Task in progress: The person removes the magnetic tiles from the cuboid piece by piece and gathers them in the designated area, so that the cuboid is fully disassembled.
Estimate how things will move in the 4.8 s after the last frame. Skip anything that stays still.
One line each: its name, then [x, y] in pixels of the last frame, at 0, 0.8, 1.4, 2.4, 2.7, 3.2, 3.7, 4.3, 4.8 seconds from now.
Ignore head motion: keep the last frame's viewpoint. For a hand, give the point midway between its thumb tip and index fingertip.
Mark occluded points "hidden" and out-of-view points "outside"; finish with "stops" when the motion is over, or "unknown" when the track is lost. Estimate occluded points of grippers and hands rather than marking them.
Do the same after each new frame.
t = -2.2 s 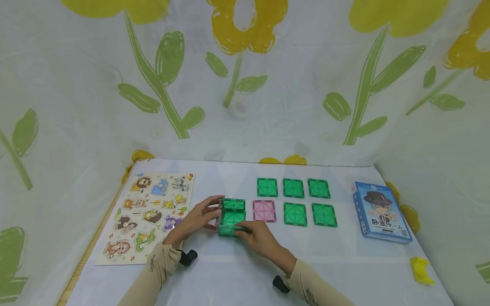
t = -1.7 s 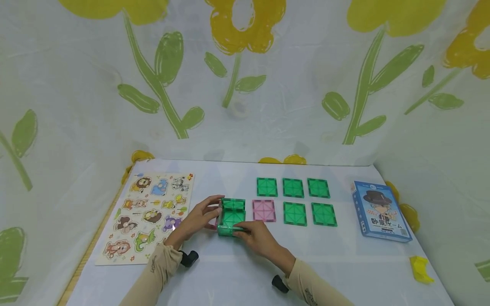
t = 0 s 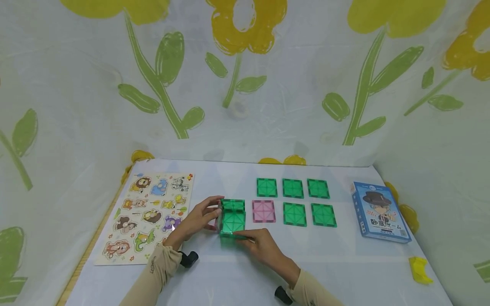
green square magnetic tile: [232, 237] [246, 238] [288, 238] [331, 244] stops
right hand: [234, 241] [248, 238] [295, 226] [339, 234] [339, 235] [338, 238] [341, 237] [342, 236] [312, 220]

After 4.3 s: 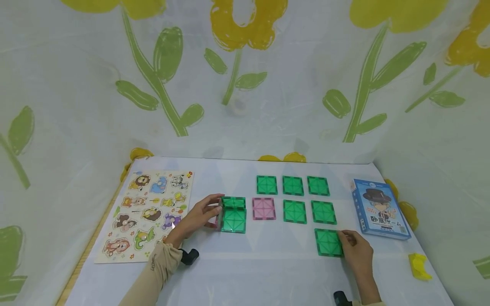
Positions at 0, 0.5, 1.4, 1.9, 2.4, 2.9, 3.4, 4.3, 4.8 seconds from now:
right hand: [342, 233] [312, 217] [245, 203] [239, 201] [240, 202] [239, 202] [239, 201] stops

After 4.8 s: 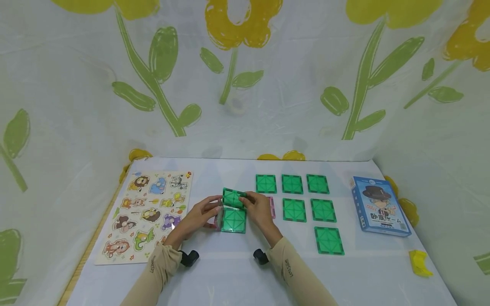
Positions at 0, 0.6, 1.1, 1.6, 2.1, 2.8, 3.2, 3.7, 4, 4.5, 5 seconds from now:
green square magnetic tile: [234, 199] [243, 198] [264, 208] [290, 228] [298, 238] stops
green square magnetic tile: [234, 221] [234, 221] [234, 221] [234, 220] [235, 221] [236, 227] [243, 235] [258, 240] stops
pink square magnetic tile: [220, 215] [220, 216] [218, 216] [214, 217] [213, 219] [214, 226] [220, 233] [234, 238] stops
left hand: [219, 203] [218, 204] [218, 204] [216, 203] [213, 212] [210, 229] [215, 236] [230, 242] [234, 245] stops
right hand: [239, 197] [249, 199] [272, 207] [298, 217] [305, 226] [305, 229] [307, 231] [286, 233] [265, 242] [261, 243] [261, 244]

